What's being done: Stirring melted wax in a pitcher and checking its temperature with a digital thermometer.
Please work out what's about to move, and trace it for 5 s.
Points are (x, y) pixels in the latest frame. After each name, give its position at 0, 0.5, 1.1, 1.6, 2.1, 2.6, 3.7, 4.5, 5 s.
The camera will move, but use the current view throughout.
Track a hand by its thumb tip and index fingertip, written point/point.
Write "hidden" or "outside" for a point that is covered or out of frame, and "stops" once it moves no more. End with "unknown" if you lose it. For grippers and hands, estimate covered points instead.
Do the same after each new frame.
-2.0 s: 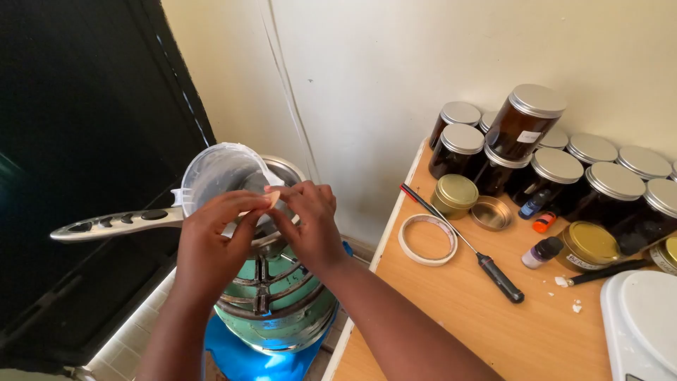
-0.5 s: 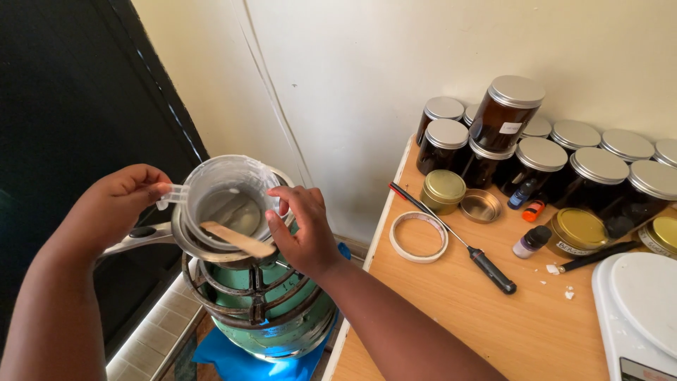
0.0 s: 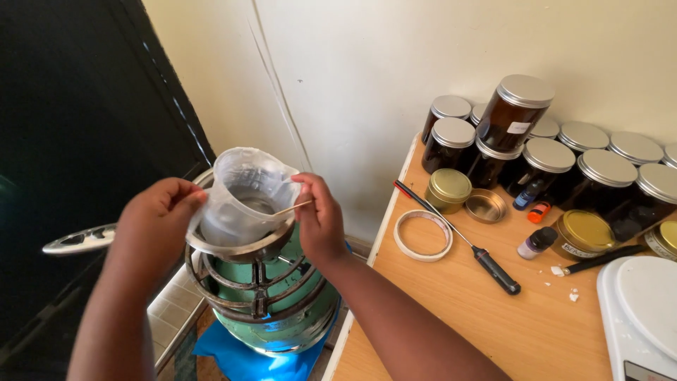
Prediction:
translucent plastic pitcher: (250, 199) (248, 207) (241, 205) (236, 205) stops
flat wooden stirring stick: (288, 210) (279, 223) (274, 224) (271, 227) (257, 228) (252, 205) (243, 210) (231, 211) (250, 212)
left hand: (202, 197)/(211, 206) (212, 247)/(216, 248) (242, 259)/(213, 250) (227, 259)/(202, 252) (221, 262)/(198, 249) (205, 266)/(193, 249) (166, 246)/(171, 213) (176, 247)/(172, 221) (173, 251)/(171, 225)
right hand: (303, 190)/(290, 182) (328, 194)/(296, 186) (332, 195)/(301, 209) (302, 223)/(279, 211) (244, 263)/(254, 233) (282, 217)/(270, 201) (246, 190)/(243, 191) (246, 201)/(235, 195) (253, 197)/(244, 194)

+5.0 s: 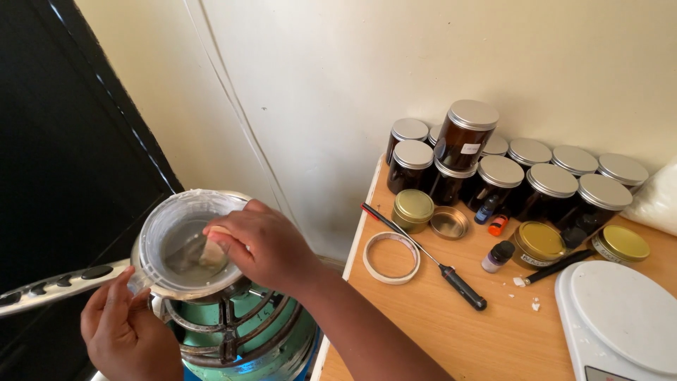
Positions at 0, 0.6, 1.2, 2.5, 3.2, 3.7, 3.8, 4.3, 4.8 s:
translucent plastic pitcher: (195, 244) (196, 243) (197, 242) (195, 242) (195, 243) (183, 238) (182, 238) (183, 234) (188, 237)
flat wooden stirring stick: (214, 249) (203, 239) (215, 235) (212, 243) (213, 236) (218, 219) (218, 223) (215, 227) (189, 254)
left hand: (130, 298)/(127, 270) (132, 294)/(132, 272) (139, 304)/(133, 273) (142, 309)/(136, 277) (145, 301)/(134, 277) (149, 287)/(115, 279) (148, 287)/(114, 280) (149, 285)/(117, 281) (144, 288)/(117, 279)
right hand: (215, 235)/(205, 232) (215, 235)/(197, 225) (218, 231)/(206, 223) (218, 232)/(207, 228) (222, 233)/(212, 224) (224, 215)/(217, 202) (224, 216)/(216, 209) (223, 228)/(222, 197) (205, 247)/(216, 189)

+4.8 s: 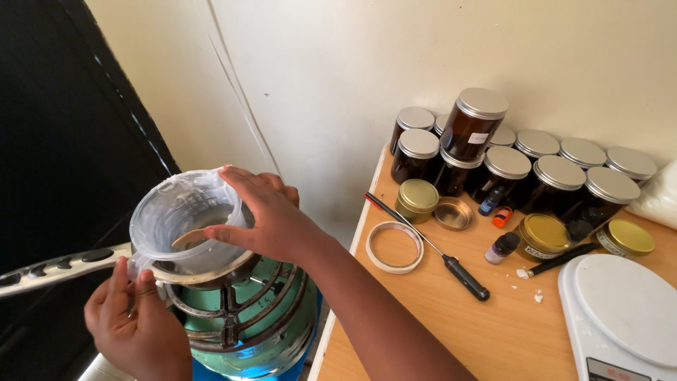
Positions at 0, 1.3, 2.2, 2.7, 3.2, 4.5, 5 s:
flat wooden stirring stick: (191, 239) hidden (212, 241) (223, 229) (222, 213) (286, 180) (263, 185)
left hand: (146, 273)/(118, 263) (156, 272)/(134, 263) (165, 287)/(151, 265) (175, 287)/(159, 274) (183, 286)/(161, 274) (169, 281)/(153, 270) (168, 279)/(151, 268)
right hand: (208, 232)/(219, 175) (222, 231)/(231, 200) (217, 259)/(206, 242) (222, 238)/(228, 217) (233, 221)/(227, 209) (317, 152)/(305, 158) (286, 171)/(293, 176)

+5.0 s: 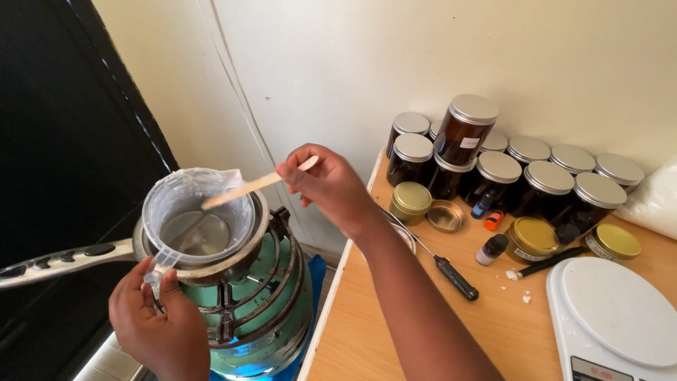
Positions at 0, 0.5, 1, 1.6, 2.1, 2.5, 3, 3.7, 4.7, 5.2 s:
flat wooden stirring stick: (259, 183) (274, 171) (261, 183) (245, 196) (248, 182) (240, 184) (232, 197) (217, 219) (214, 216) (214, 230)
right hand: (281, 169)/(288, 175) (294, 151)/(281, 152) (264, 171)/(261, 167) (248, 188)/(239, 183) (251, 178)/(243, 174) (246, 181)/(236, 177) (234, 197)/(222, 195) (225, 222)/(204, 214) (222, 220)/(205, 212) (226, 229)/(212, 225)

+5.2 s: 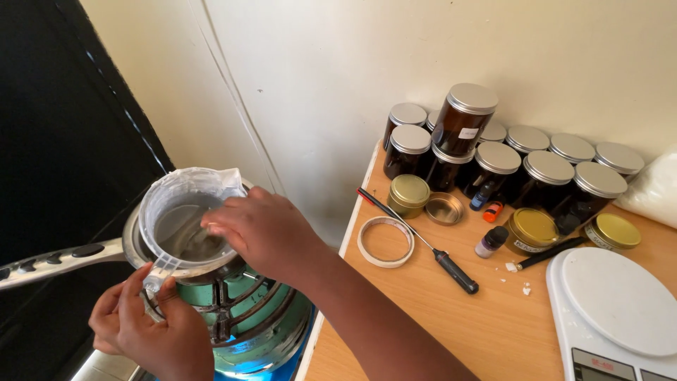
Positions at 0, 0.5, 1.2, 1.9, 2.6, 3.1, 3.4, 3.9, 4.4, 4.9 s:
translucent plastic pitcher: (193, 220) (193, 219) (192, 220) (189, 222) (183, 224) stops
flat wooden stirring stick: (207, 229) (205, 222) (202, 231) (199, 242) (206, 227) (213, 237) stops
left hand: (167, 281)/(150, 267) (168, 279)/(152, 267) (168, 280)/(150, 269) (165, 282)/(145, 271) (157, 288)/(135, 273) (154, 294)/(128, 281) (191, 320)/(183, 317) (278, 319)/(263, 309) (286, 300)/(292, 301) (277, 304)/(273, 306)
right hand: (220, 228)/(204, 223) (217, 222)/(198, 215) (209, 225)/(195, 223) (207, 236)/(192, 238) (216, 222)/(205, 218) (223, 221)/(223, 208) (223, 242)/(222, 217) (219, 246)/(215, 225) (223, 241)/(218, 231) (220, 236)/(214, 228)

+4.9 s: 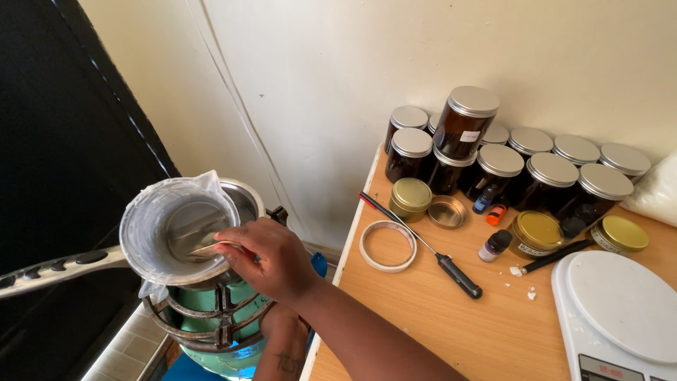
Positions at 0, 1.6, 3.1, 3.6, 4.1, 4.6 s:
translucent plastic pitcher: (180, 230) (180, 230) (178, 232) (196, 228) stops
left hand: (280, 310)/(276, 311) (174, 364)/(145, 354) (176, 300)/(145, 296) (167, 286)/(143, 281) (157, 297)/(140, 285) (162, 295)/(142, 285)
right hand: (219, 245)/(212, 237) (224, 245)/(221, 235) (216, 260)/(214, 247) (221, 235)/(213, 224) (212, 238)/(199, 229) (217, 233)/(211, 231)

